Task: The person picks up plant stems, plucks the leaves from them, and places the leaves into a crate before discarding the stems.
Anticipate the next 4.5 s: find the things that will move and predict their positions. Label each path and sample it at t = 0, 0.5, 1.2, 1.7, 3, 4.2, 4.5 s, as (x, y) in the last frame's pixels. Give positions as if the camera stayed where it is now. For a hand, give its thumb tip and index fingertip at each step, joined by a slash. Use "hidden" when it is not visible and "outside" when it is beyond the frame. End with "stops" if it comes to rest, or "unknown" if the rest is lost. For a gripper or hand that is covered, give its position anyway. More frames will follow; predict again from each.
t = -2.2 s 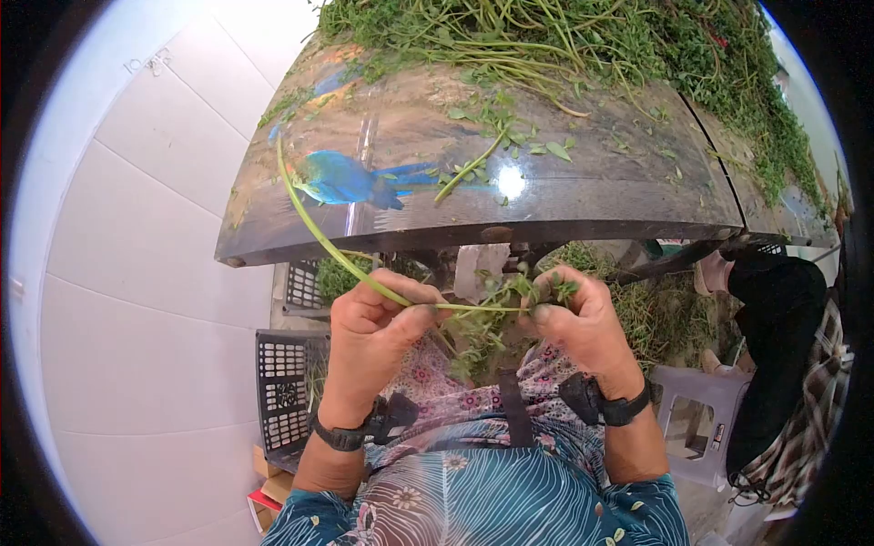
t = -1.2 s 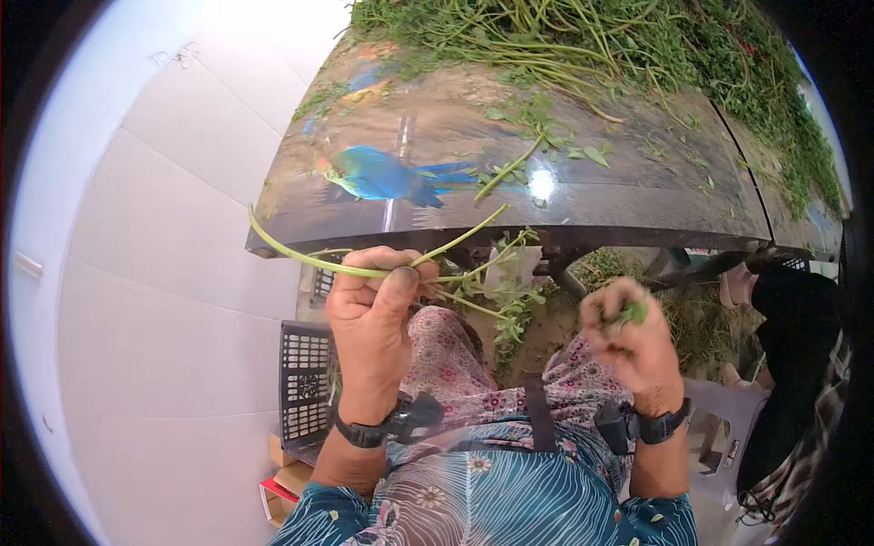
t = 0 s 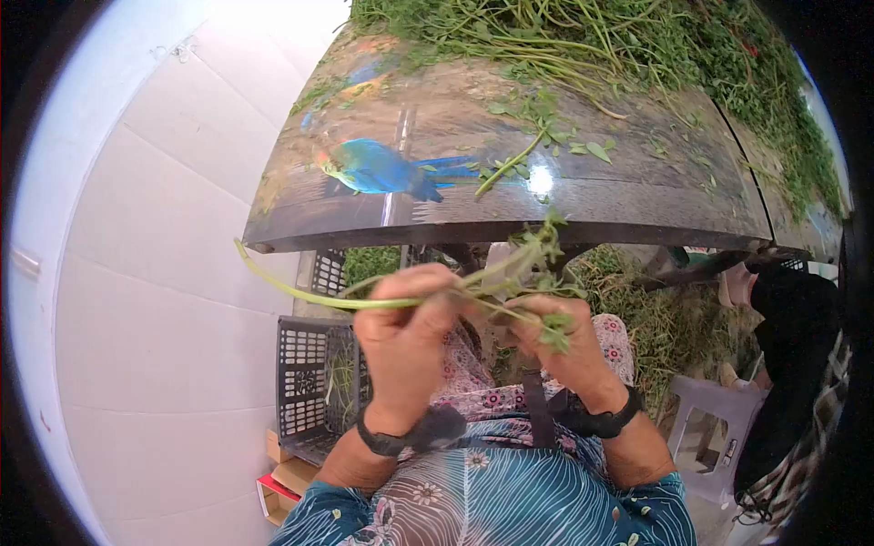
long curved branching green stem: (403, 302) (410, 308) (406, 299) (396, 296) (443, 314) (479, 346) (476, 335)
handful of plucked green leaves: hidden hidden (556, 335) (553, 339) (563, 304) (556, 338) (563, 321)
left hand: (454, 300)/(449, 284) (463, 304)/(455, 289) (441, 296)/(433, 284) (421, 295)/(413, 279) (454, 314)/(466, 307) (504, 353)/(498, 347) (501, 341)/(493, 334)
right hand: (511, 324)/(500, 312) (488, 319)/(477, 309) (529, 337)/(517, 318) (541, 320)/(521, 313) (535, 316)/(525, 309) (544, 335)/(538, 323) (544, 331)/(536, 320)

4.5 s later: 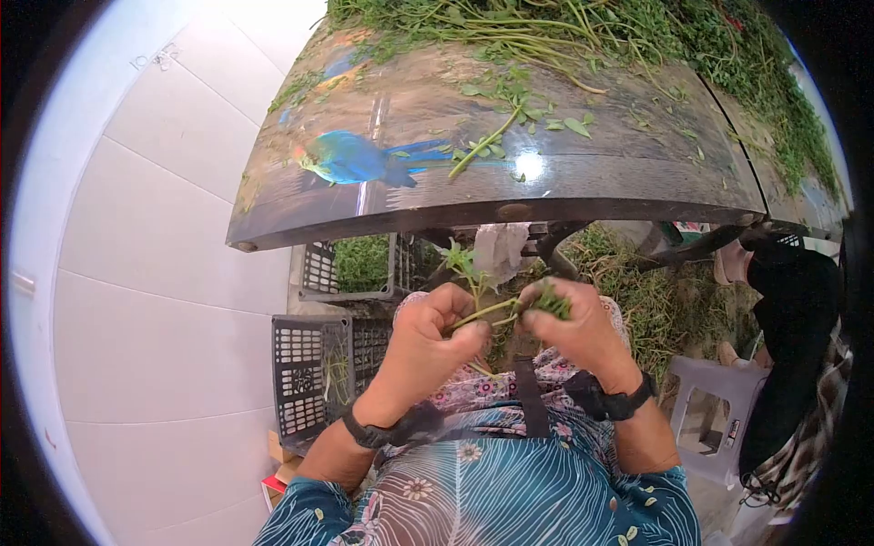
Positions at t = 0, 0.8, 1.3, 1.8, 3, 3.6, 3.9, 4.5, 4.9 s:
long curved branching green stem: (462, 322) (456, 324) (493, 331) (480, 319) (405, 294) (296, 387) (296, 387) (296, 387) hidden
handful of plucked green leaves: (549, 303) (609, 266) (530, 311) (528, 323) (563, 291) (515, 314) (483, 310) (402, 313) (327, 261)
left hand: (483, 326)/(474, 319) (473, 326)/(467, 321) (499, 336)/(496, 343) (483, 324)/(478, 333) (386, 308)/(389, 312) (310, 344)/(309, 334) (434, 328)/(444, 319) (382, 332)/(372, 297) (310, 270)/(336, 272)
right hand: (529, 314)/(520, 303) (609, 261)/(605, 250) (515, 330)/(506, 314) (515, 337)/(510, 325) (540, 283)/(535, 281) (490, 299)/(488, 298) (452, 293)/(452, 296) (369, 338)/(354, 297) (430, 340)/(421, 320)

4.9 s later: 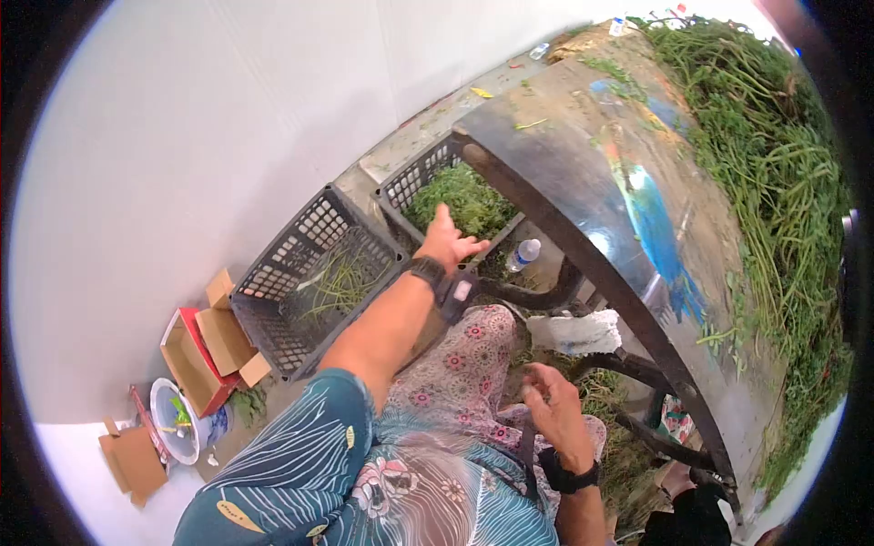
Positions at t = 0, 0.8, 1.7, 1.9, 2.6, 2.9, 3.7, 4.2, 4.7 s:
short leafy green sprig: (719, 337) (719, 337) (719, 337) (719, 337) (742, 305) (734, 305) (738, 290) (736, 321) (750, 321)
left hand: (440, 202)/(450, 221) (583, 345)/(586, 352) (712, 301)/(707, 298) (710, 339)/(717, 322) (728, 310)/(722, 306) (724, 318)/(721, 312) (725, 314)/(723, 309) (712, 327)/(711, 322) (748, 335)/(735, 346)
right hand: (529, 391)/(532, 367) (688, 436)/(692, 422) (753, 407)/(750, 404) (750, 405)/(749, 399) (755, 342)/(755, 320) (743, 328)/(736, 317) (751, 332)/(748, 321) (764, 338)/(757, 324) (765, 344)/(756, 335)

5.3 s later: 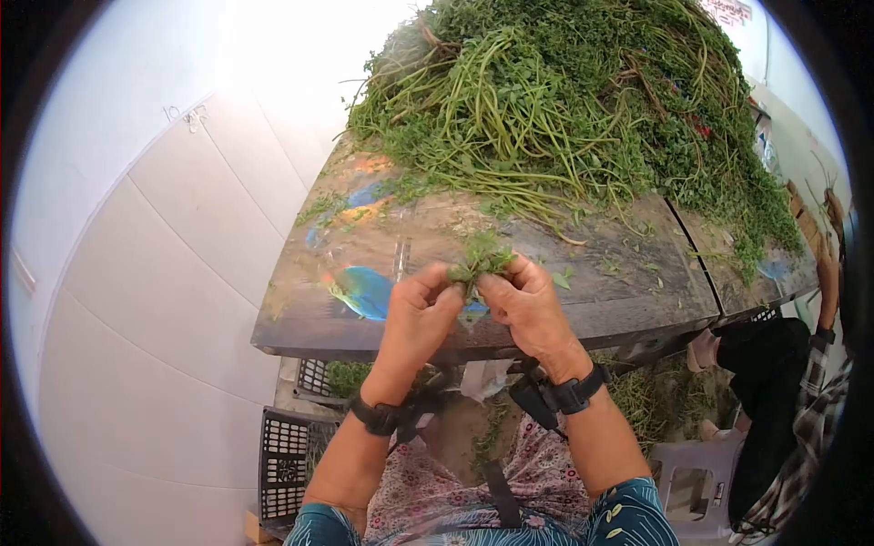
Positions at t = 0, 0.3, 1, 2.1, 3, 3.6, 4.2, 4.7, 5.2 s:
short leafy green sprig: (472, 276) (471, 274) hidden (485, 291) (487, 287) (460, 270) (465, 269) (439, 259) hidden
bunch of leafy green stalks: (511, 194) (511, 194) (511, 194) (511, 194) (511, 194) (518, 190) (483, 184) (472, 200) (465, 196)
left hand: (462, 285)/(469, 281) (461, 278)/(470, 276) (479, 279)/(483, 281) (475, 294)/(476, 302) (475, 291)/(473, 299) (460, 280)/(460, 283) (461, 282)/(461, 285) (436, 266)/(453, 259) (432, 266)/(438, 246)
right hand: (483, 276)/(473, 264) (477, 281)/(469, 258) (481, 297)/(484, 283) (496, 298)/(500, 292) (495, 293)/(491, 283) (565, 175)/(566, 173) (584, 137)/(585, 152) (519, 285)/(519, 272) (496, 222)/(502, 210)

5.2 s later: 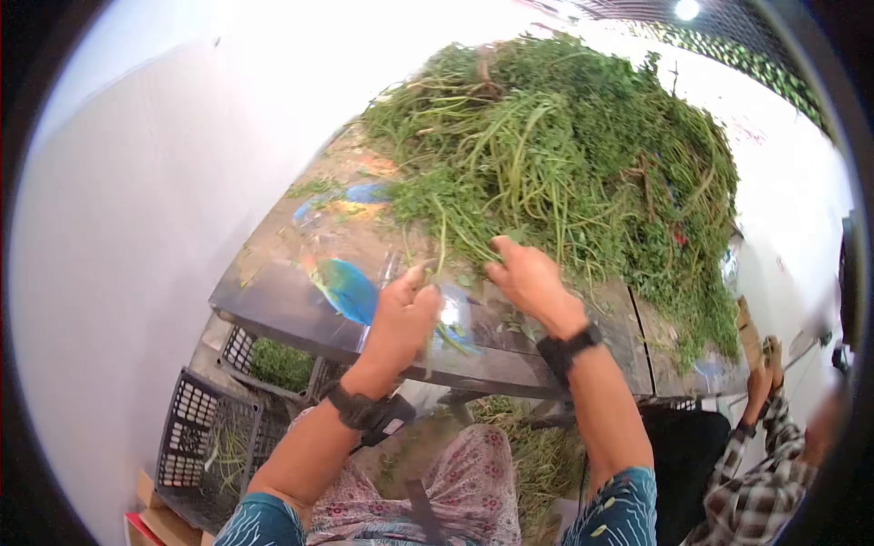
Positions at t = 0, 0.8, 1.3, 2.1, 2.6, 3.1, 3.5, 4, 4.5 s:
three-pronged leafy green stem: (440, 253) (264, 240) (408, 312) (425, 373) (418, 387) (401, 387) (408, 402) stops
bunch of leafy green stalks: (471, 232) (529, 244) (553, 261) stops
left hand: (433, 288)/(441, 271) (246, 267)/(255, 249) (389, 358)/(401, 325) (425, 409)/(430, 404) (424, 401)/(422, 400) (412, 385)/(414, 388) (437, 405)/(431, 405) (437, 409)/(433, 412) (436, 415)/(429, 415)
right hand: (494, 266)/(501, 257) (572, 266)/(573, 265) (494, 271)/(475, 260) (431, 376)/(425, 374) (441, 387)/(435, 383) (452, 394)/(442, 388) (448, 398)/(437, 396) (476, 388)/(474, 384) (479, 394)/(475, 388)

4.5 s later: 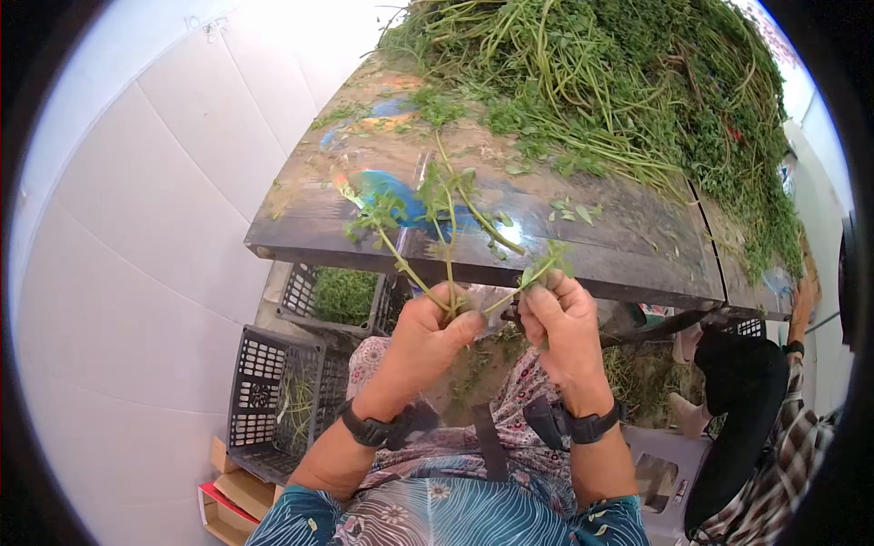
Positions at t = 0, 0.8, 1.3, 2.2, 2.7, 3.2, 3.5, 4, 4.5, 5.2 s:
three-pronged leafy green stem: (452, 308) (448, 311) (449, 319) (403, 339) (266, 355) (275, 366) (314, 358) (341, 361) (357, 359) (395, 335)
small clump of plucked green leaves: hidden (556, 275) (573, 287) (567, 324) (473, 366) hidden hidden hidden hidden hidden
left hand: (482, 315)/(475, 316) (477, 312)/(472, 324) (471, 328)/(464, 335) (421, 355)/(418, 356) (279, 348)/(286, 357) (288, 359)/(292, 366) (322, 356)/(334, 367) (353, 363)/(364, 359) (367, 363)/(382, 364) (286, 396)/(286, 383)
right hand: (531, 288)/(527, 282) (551, 285)/(545, 277) (556, 294)/(553, 287) (559, 308)/(556, 299) (472, 349)/(466, 349) (347, 316)/(345, 309) (353, 333)/(351, 336) (352, 346)/(357, 336) (385, 378)/(382, 364) (421, 351)/(417, 347)

